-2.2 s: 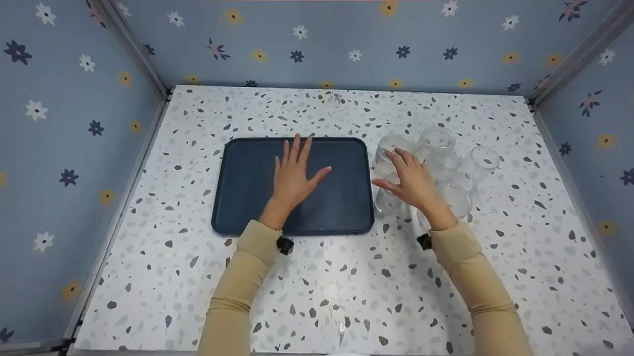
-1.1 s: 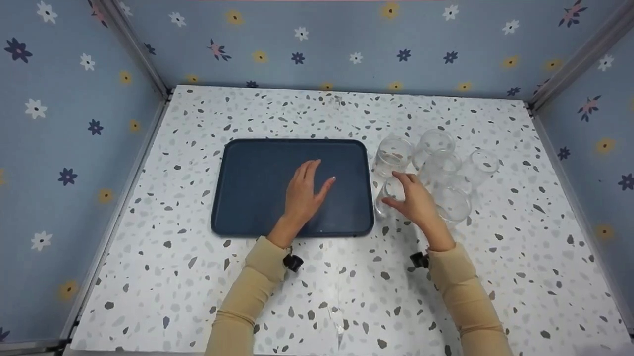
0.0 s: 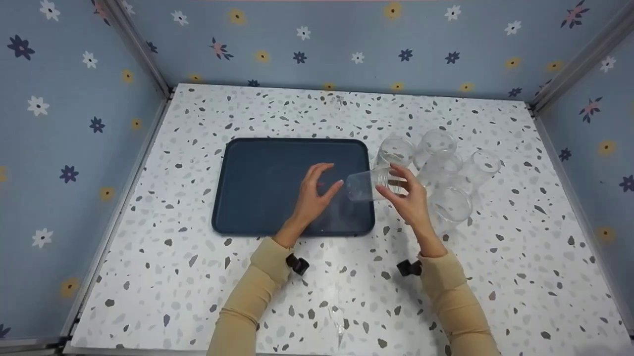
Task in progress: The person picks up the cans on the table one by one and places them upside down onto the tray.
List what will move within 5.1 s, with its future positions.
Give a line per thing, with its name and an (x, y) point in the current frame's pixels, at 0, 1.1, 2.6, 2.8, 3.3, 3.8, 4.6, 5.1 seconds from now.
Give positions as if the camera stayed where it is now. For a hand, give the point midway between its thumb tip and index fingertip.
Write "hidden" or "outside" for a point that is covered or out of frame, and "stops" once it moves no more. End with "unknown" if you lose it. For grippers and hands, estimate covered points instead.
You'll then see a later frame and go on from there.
small slim clear plastic can: (372, 185) (360, 183) (333, 176) (327, 173) (314, 161) (296, 154) (262, 148) (250, 146)
left hand: (330, 170) (336, 174) (316, 165) (311, 161) (300, 147) (286, 137) (257, 130) (245, 126)
right hand: (377, 171) (371, 170) (370, 154) (371, 149) (373, 141) (378, 138) stops

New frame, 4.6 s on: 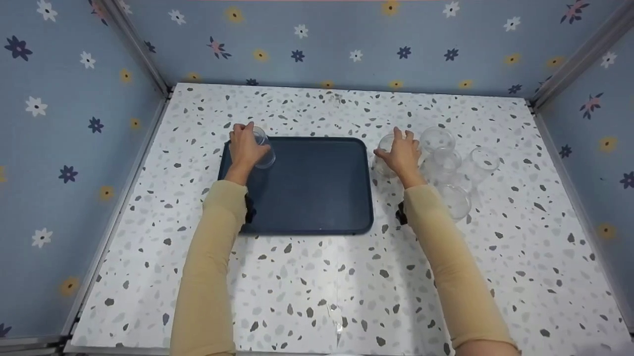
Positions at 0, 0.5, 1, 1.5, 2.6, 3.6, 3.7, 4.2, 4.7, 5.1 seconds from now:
small slim clear plastic can: (260, 147) (248, 145) (243, 144) (240, 144) stops
short wide clear plastic can: (391, 155) (391, 155) (391, 155) (391, 155) (392, 155) (379, 141) (376, 141) (361, 143) (352, 149) (345, 157)
left hand: (255, 129) (243, 125) (239, 124) (235, 125) (246, 110) (279, 108) (282, 108) (295, 116) (305, 126) (313, 137)
right hand: (378, 135) (378, 135) (379, 137) (378, 137) (380, 135) (374, 127) (372, 126) (364, 130) (359, 134) (356, 141)

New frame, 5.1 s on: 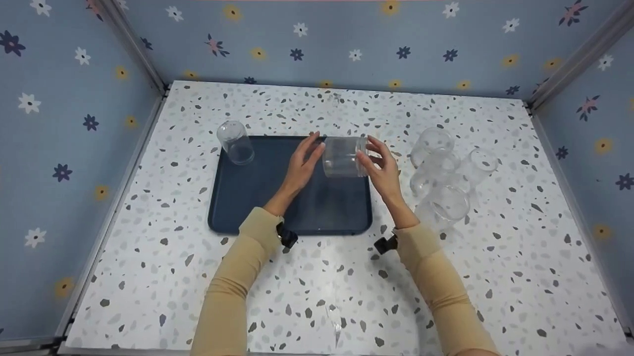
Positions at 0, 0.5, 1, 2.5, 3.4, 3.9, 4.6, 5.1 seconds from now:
short wide clear plastic can: (346, 157) (344, 162) (345, 163) (318, 162) (307, 151) (297, 148) (293, 148) (290, 147)
left hand: (313, 137) (317, 145) (320, 151) (301, 148) (298, 135) (293, 133) stops
right hand: (356, 141) (355, 145) (357, 147) (375, 159) (418, 167) (435, 175) (434, 182) (431, 185)

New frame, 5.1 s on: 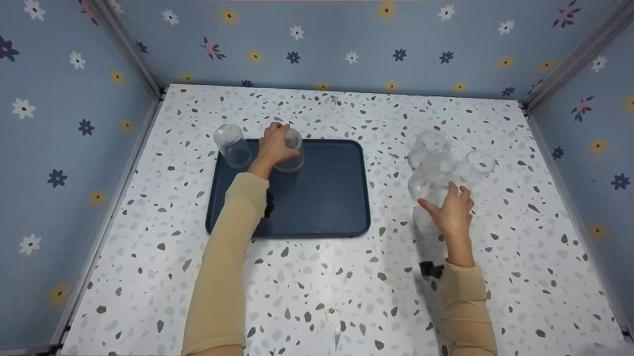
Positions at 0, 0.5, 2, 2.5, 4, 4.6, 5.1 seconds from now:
medium wide clear plastic can: (439, 211) (439, 211) (402, 196) (391, 188) (367, 180) (360, 182) (357, 181)
left hand: (288, 135) (291, 135) (289, 120) (291, 122) (327, 154) (337, 161) (338, 164)
right hand: (429, 187) (429, 188) (408, 173) (402, 167) (378, 162) (370, 163) (368, 163)

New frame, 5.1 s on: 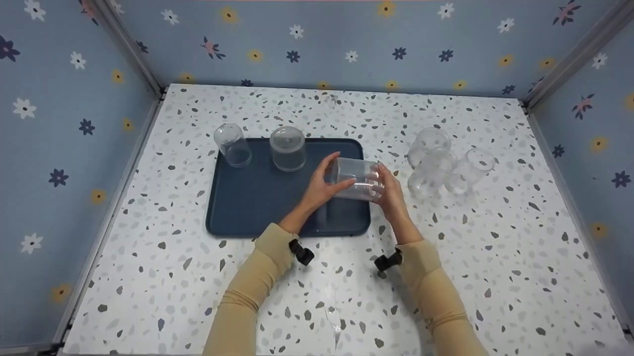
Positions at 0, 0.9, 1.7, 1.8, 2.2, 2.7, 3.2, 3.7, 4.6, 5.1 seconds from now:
medium wide clear plastic can: (357, 179) (352, 173) (348, 161) (347, 159) (344, 155) (341, 152) stops
left hand: (337, 163) (339, 157) (341, 144) (341, 143) (343, 138) stops
right hand: (368, 161) (373, 154) (381, 149) (384, 147) (398, 143) (419, 142) (425, 145) (426, 148) (427, 149) (423, 143)

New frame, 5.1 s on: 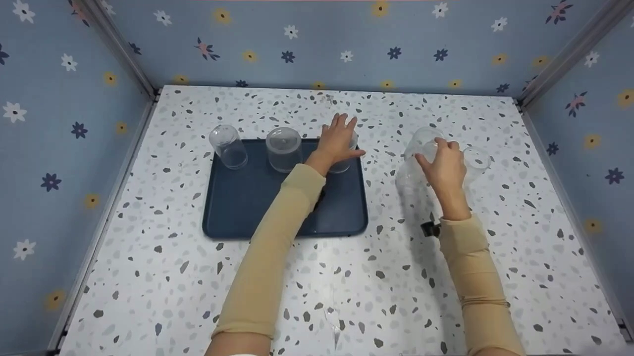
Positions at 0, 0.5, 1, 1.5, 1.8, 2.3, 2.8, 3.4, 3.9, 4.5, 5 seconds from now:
tall clear plastic can: (421, 171) (411, 167) (398, 167) (383, 173) (377, 174) (370, 173) (362, 172) (353, 176) (338, 184) (324, 187) (306, 190)
left hand: (353, 131) (357, 122) (354, 130) (352, 143) (355, 156) (349, 164) (339, 165) (332, 167) (322, 173) (311, 175) (295, 175)
right hand: (419, 143) (411, 144) (405, 145) (398, 151) (396, 153) (393, 154) (384, 155) (378, 154) (383, 151) (398, 136) (409, 128)

